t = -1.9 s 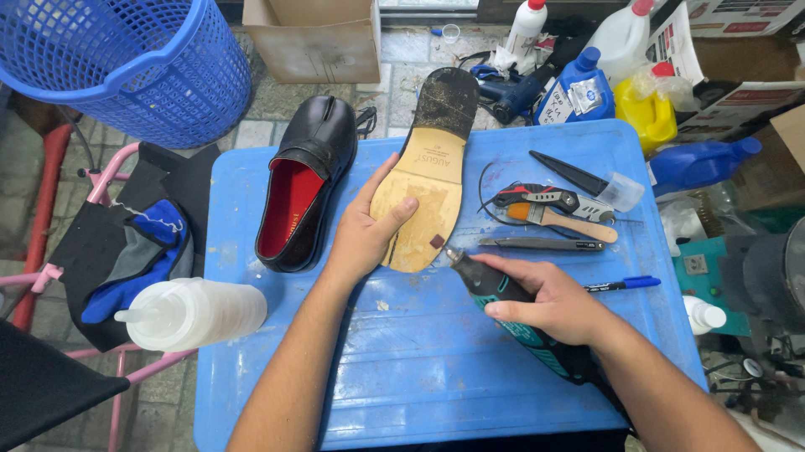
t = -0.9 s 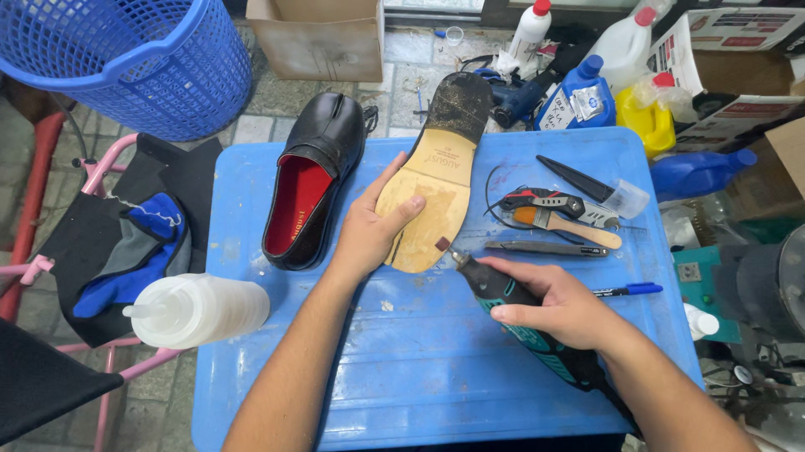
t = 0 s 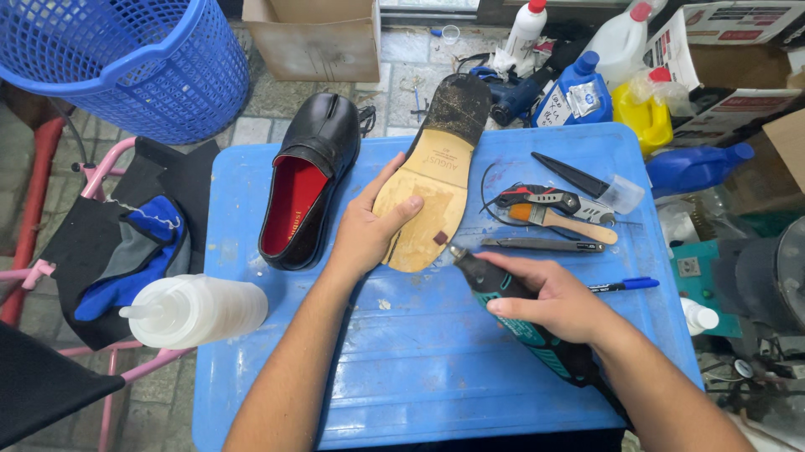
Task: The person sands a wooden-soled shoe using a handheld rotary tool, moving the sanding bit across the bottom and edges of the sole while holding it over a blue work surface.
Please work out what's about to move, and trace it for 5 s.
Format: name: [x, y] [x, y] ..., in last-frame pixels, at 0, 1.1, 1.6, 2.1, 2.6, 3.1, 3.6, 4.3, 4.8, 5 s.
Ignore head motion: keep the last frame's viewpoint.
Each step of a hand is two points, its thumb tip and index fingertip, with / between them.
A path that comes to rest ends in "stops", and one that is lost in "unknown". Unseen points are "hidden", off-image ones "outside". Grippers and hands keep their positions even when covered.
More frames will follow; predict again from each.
right hand: [493, 309]/[474, 260] [488, 317]/[468, 271] [495, 312]/[476, 265] [497, 309]/[479, 260] [500, 313]/[479, 262] [505, 313]/[483, 260] [503, 313]/[481, 260] [491, 324]/[468, 274] [490, 327]/[463, 277] [497, 320]/[474, 268]

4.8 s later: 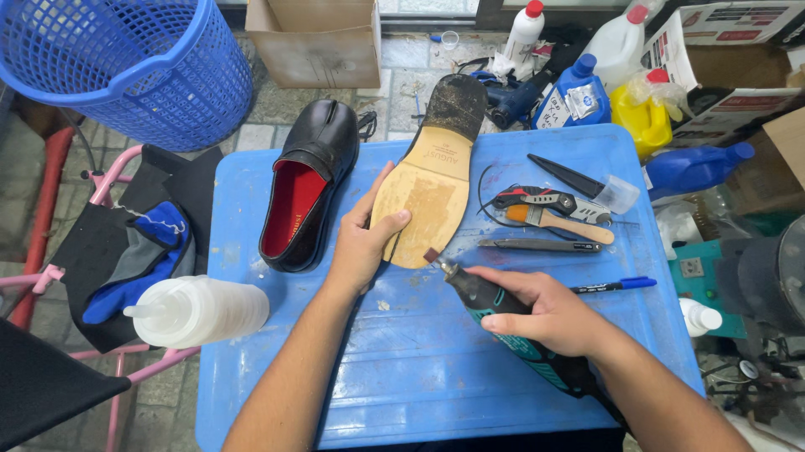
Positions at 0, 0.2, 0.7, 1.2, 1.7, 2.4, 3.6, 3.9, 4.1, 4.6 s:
right hand: [488, 326]/[462, 277] [496, 319]/[473, 268] [494, 319]/[472, 268] [490, 329]/[464, 279] [504, 313]/[484, 262] [500, 314]/[480, 262] [495, 321]/[470, 274] [501, 315]/[479, 265] [500, 315]/[478, 265] [495, 318]/[473, 269]

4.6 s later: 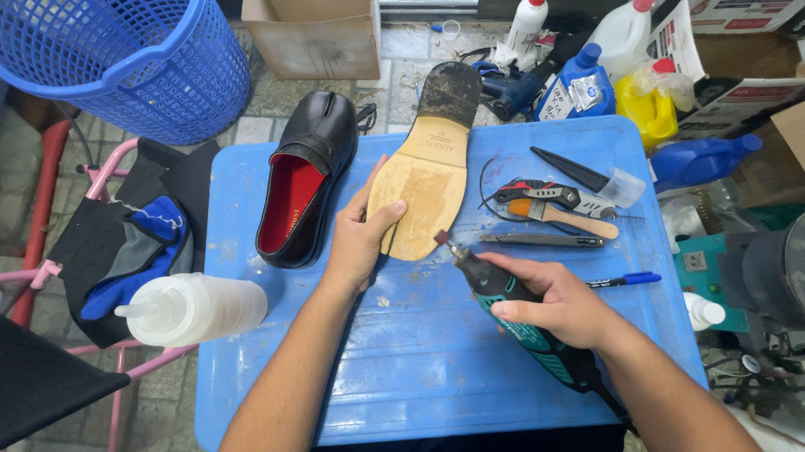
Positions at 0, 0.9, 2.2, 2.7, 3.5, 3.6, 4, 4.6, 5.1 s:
black and teal rotary tool: [523, 318] [521, 320] [516, 326] [516, 326] [528, 316] [526, 317] [516, 325] [537, 306] [528, 309]
right hand: [497, 312]/[475, 262] [497, 318]/[473, 265] [489, 324]/[462, 274] [488, 325]/[461, 274] [504, 311]/[481, 258] [502, 313]/[479, 260] [489, 327]/[463, 275] [512, 303]/[494, 249] [503, 306]/[482, 255]

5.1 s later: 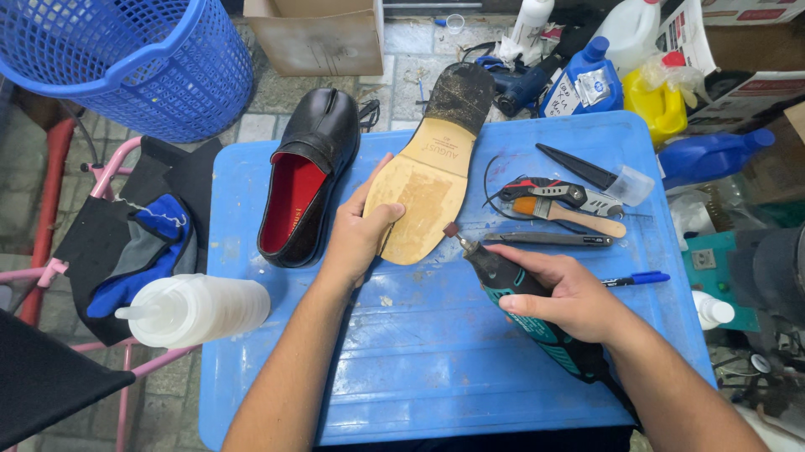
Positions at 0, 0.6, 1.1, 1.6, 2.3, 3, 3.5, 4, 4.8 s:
black shoe with tan wooden sole: [433, 164] [433, 165] [419, 159] [427, 153] [430, 136] [430, 137] [431, 139] [431, 140] hidden
black and teal rotary tool: [532, 309] [530, 308] [544, 307] [556, 296] [543, 301] [538, 306] [537, 307] [533, 311] [542, 304]
left hand: [399, 208]/[393, 159] [399, 209]/[392, 160] [403, 209]/[391, 149] [429, 194]/[399, 140] [430, 179]/[396, 118] stops
right hand: [507, 306]/[486, 254] [502, 303]/[482, 253] [529, 307]/[508, 244] [539, 291]/[515, 240] [514, 293]/[495, 248] [510, 300]/[489, 256] [509, 302]/[490, 256] [505, 307]/[484, 260] [513, 298]/[494, 252]

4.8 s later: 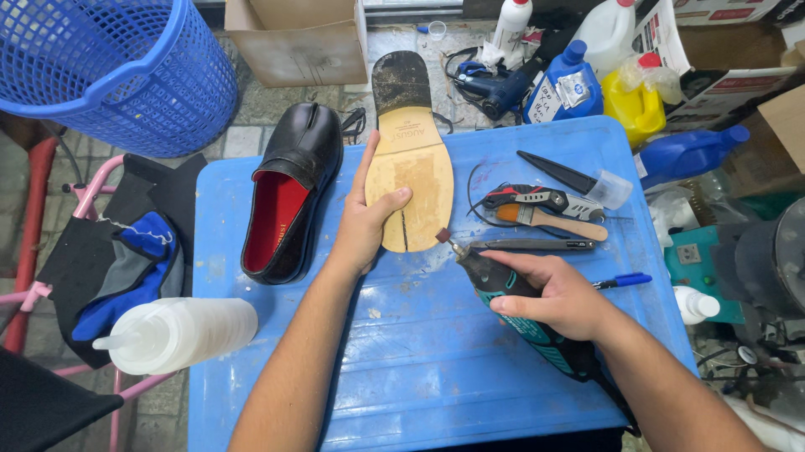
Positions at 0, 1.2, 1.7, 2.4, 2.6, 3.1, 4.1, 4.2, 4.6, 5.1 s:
black and teal rotary tool: [526, 310] [519, 317] [526, 312] [530, 308] [526, 309] [540, 299] [542, 304] [542, 305] [540, 308] [535, 311]
right hand: [497, 306]/[477, 260] [492, 316]/[471, 269] [497, 307]/[476, 262] [504, 307]/[484, 258] [501, 307]/[480, 260] [518, 295]/[501, 242] [513, 297]/[498, 247] [511, 298]/[497, 247] [508, 301]/[492, 252] [504, 304]/[488, 256]

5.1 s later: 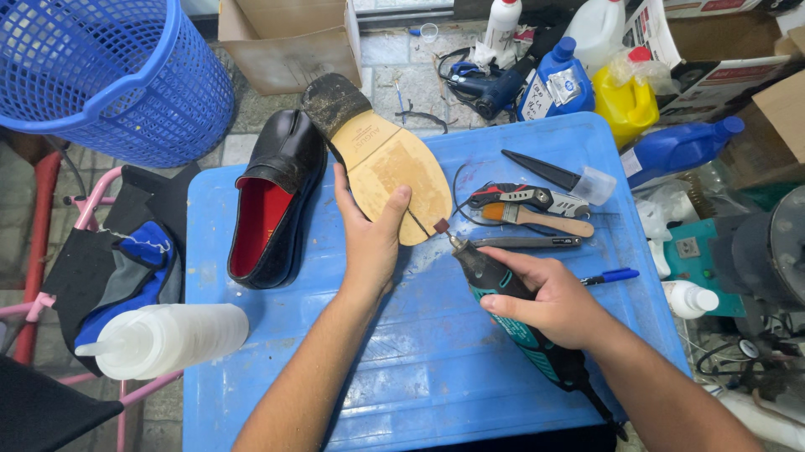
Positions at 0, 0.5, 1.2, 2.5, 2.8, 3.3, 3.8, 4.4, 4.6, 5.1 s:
black and teal rotary tool: [519, 311] [516, 313] [526, 306] [520, 311] [520, 311] [515, 317] [517, 312] [515, 319] [514, 319] [509, 324]
left hand: [402, 190]/[343, 164] [403, 191]/[344, 165] [400, 192]/[344, 167] [396, 203]/[345, 157] [395, 204]/[346, 158] [395, 203]/[346, 158] [396, 204]/[347, 157] [386, 208]/[351, 156] stops
right hand: [488, 305]/[473, 257] [486, 307]/[469, 260] [495, 299]/[479, 251] [491, 307]/[472, 259] [489, 306]/[471, 260] [485, 314]/[465, 266] [485, 308]/[467, 264] [489, 320]/[465, 268] [487, 320]/[464, 269] [482, 326]/[458, 273]

